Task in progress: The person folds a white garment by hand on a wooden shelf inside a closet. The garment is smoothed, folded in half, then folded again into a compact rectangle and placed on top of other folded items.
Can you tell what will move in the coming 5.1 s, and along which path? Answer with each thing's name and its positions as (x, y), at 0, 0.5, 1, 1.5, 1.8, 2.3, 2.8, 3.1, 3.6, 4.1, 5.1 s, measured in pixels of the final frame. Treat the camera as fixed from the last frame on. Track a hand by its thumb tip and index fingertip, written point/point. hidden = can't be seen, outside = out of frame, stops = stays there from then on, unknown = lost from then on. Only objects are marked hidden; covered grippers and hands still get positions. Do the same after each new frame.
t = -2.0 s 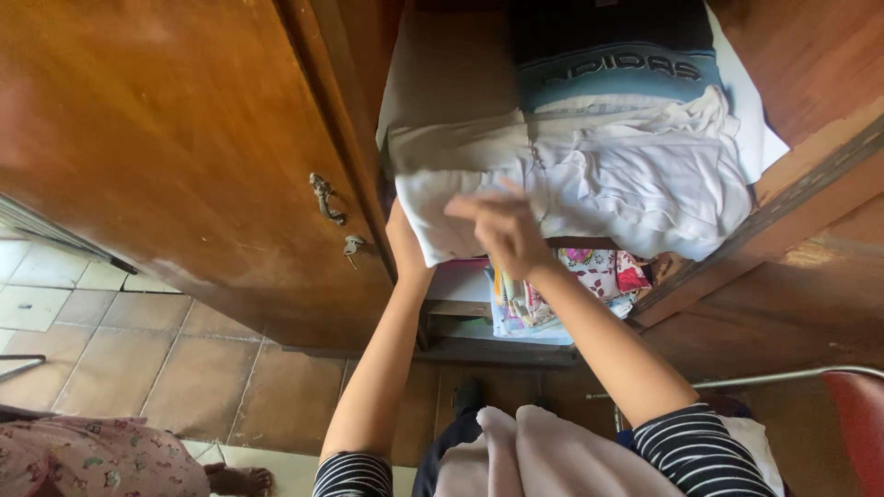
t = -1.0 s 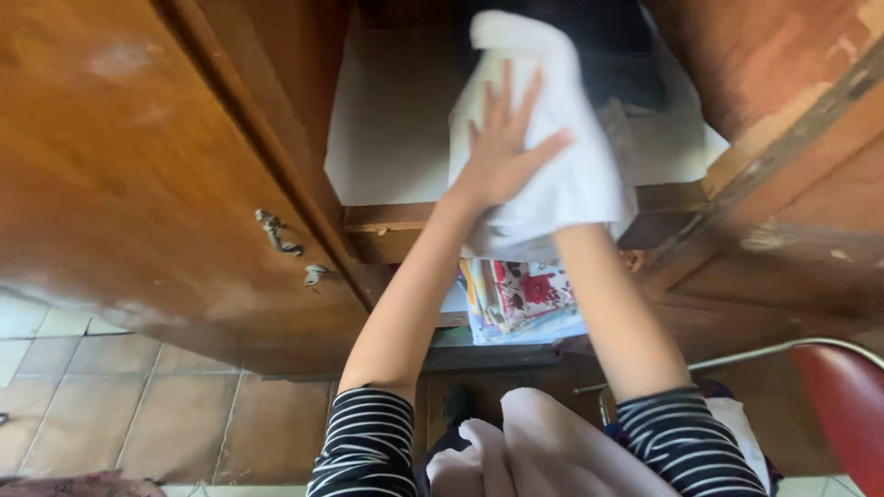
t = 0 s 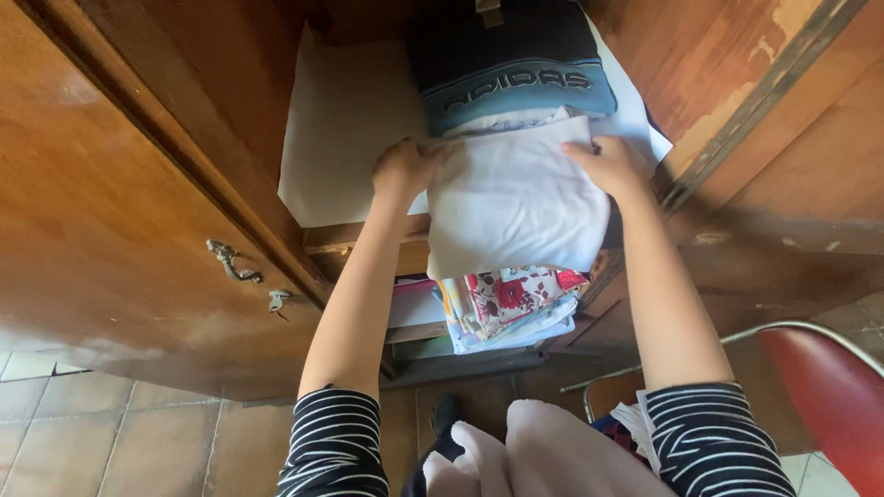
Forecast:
white T-shirt: (514, 196) (503, 191) (478, 193) (432, 176) (428, 169) (431, 170) (425, 161) (426, 167) (425, 171) (420, 176) (430, 179)
left hand: (444, 153)/(418, 154) (422, 142)/(408, 128) (414, 159)/(387, 107) (382, 148)/(367, 111) (406, 198)/(394, 165) (396, 203)/(394, 180) (384, 199)/(386, 187) (413, 241)/(405, 218) (383, 255)/(374, 242) (372, 265)/(371, 260) (428, 184)/(422, 158)
right hand: (563, 152)/(583, 154) (536, 140)/(563, 131) (515, 137)/(521, 135) (449, 123)/(457, 73) (480, 174)/(468, 147) (496, 177)/(513, 180) (503, 175)/(516, 195) (501, 192)/(519, 210) (494, 212)/(508, 208) (513, 216)/(521, 185) (470, 174)/(464, 143)

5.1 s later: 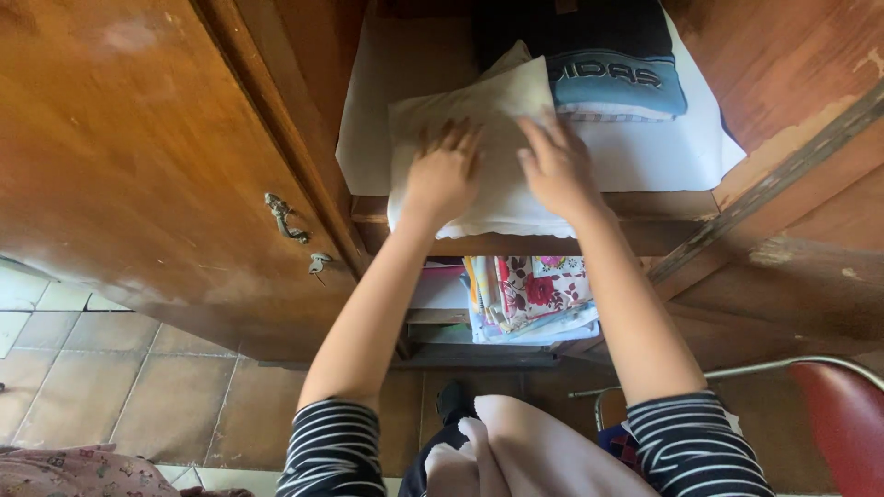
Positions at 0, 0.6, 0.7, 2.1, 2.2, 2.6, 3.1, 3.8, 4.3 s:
white T-shirt: (483, 155) (488, 186) stops
left hand: (482, 159)/(478, 132) (495, 213)/(493, 175) (493, 209)/(490, 175) (418, 126)/(423, 117) (440, 142)/(446, 131) (425, 142)/(430, 124) (402, 124)/(399, 121) (448, 136)/(439, 117) (445, 156)/(436, 128)
right hand: (526, 154)/(524, 122) (532, 208)/(525, 180) (529, 203)/(521, 177) (529, 116)/(523, 78) (500, 140)/(487, 113) (505, 149)/(502, 126) (506, 155)/(499, 131) (509, 147)/(504, 123) (528, 154)/(520, 130)

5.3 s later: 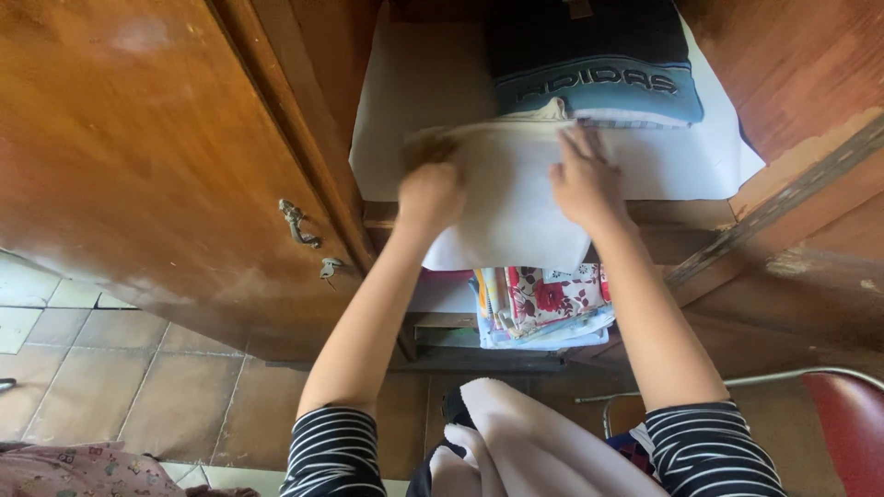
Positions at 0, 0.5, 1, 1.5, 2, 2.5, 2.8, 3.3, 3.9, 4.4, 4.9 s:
white T-shirt: (500, 195) (499, 202) (495, 195) (488, 196) (487, 194) (512, 208) (520, 209) (488, 102) (495, 156) (500, 171) (494, 182)
left hand: (463, 177)/(460, 166) (466, 151)/(462, 129) (452, 143)/(447, 126) (438, 184)/(409, 168) (441, 190)/(401, 185) (486, 190)/(496, 152) (492, 180)/(500, 138) (425, 66)/(415, 24) (439, 232)/(453, 211) (438, 243)/(454, 229) (435, 161)/(433, 137)
right hand: (546, 166)/(553, 138) (530, 165)/(524, 139) (547, 170)/(534, 144) (541, 189)/(544, 158) (537, 188)/(548, 159) (537, 180)/(556, 72) (538, 172)/(550, 144) (541, 59)/(565, 40) (594, 176)/(568, 140) (573, 207)/(576, 173) (513, 183)/(514, 150)

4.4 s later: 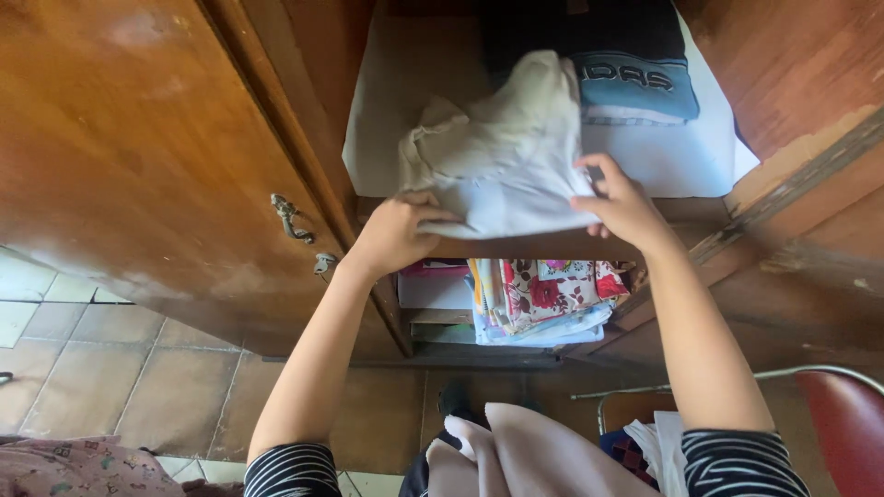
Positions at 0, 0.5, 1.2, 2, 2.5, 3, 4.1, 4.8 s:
white T-shirt: (500, 163) (493, 174) (494, 173) (494, 168) (494, 167) (497, 178) (496, 187) (505, 178)
left hand: (437, 236)/(453, 221) (434, 153)/(432, 128) (421, 171)/(413, 135) (450, 251)/(436, 221) (469, 233)/(498, 212) (451, 245)/(477, 230) (484, 154)/(481, 130) (530, 160)/(516, 136)
right hand: (573, 199)/(576, 165) (513, 175)/(514, 142) (551, 167)/(556, 133) (586, 198)/(574, 177) (552, 219)/(531, 209) (580, 244)/(551, 244) (519, 160)/(509, 135) (569, 145)/(564, 122)

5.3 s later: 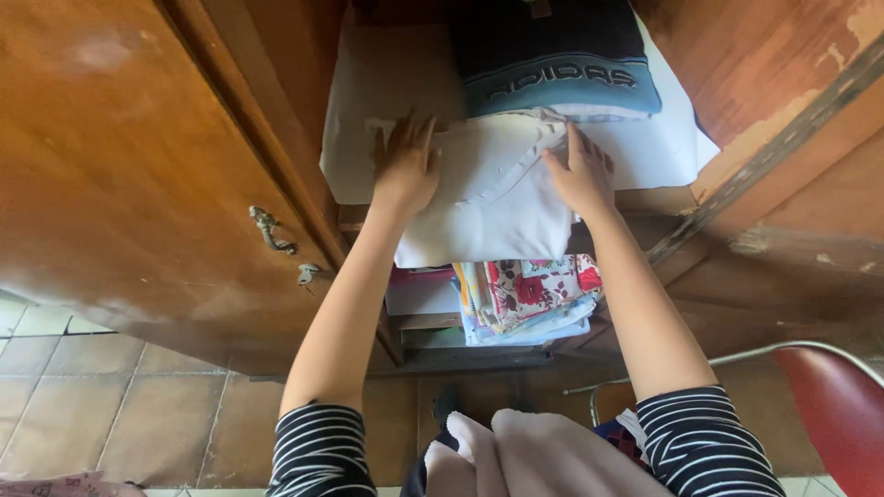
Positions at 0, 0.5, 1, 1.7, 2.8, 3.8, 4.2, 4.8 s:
white T-shirt: (483, 191) (473, 189) (474, 185) (519, 181) (549, 199) (550, 192) (541, 187) (532, 184)
left hand: (438, 152)/(432, 117) (434, 152)/(424, 126) (398, 144)/(382, 115) (458, 164)/(446, 103) (595, 207)/(585, 195) (587, 190)/(582, 185) (554, 199)/(548, 190) (499, 199)/(485, 202)
right hand: (542, 150)/(568, 122) (485, 176)/(484, 148) (527, 148)/(548, 128) (562, 167)/(584, 139) (622, 160)/(626, 151) (613, 161)/(609, 154) (594, 170)/(585, 157) (575, 183)/(581, 178)

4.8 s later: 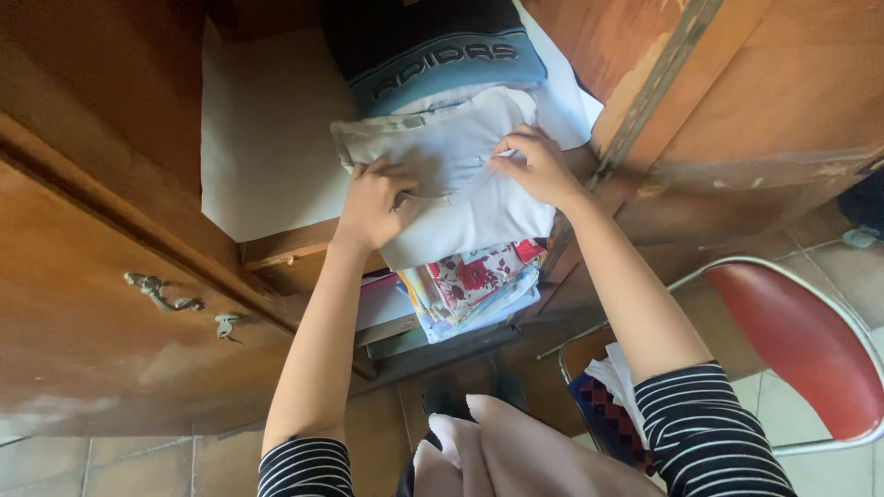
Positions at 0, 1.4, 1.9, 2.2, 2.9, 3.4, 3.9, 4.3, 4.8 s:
left hand: (419, 200)/(407, 207) (365, 172)/(354, 196) (348, 179)/(343, 162) (388, 177)/(383, 152) (450, 160)/(454, 146) (446, 139)/(443, 118) (432, 179)/(422, 157) (367, 164)/(336, 133) (416, 226)/(419, 194)
right hand: (490, 164)/(495, 158) (404, 202)/(406, 174) (405, 213)/(404, 174) (442, 173)/(433, 159) (496, 124)/(474, 111) (502, 125)/(491, 106) (478, 168)/(460, 143) (489, 150)/(474, 132) (453, 211)/(451, 179)

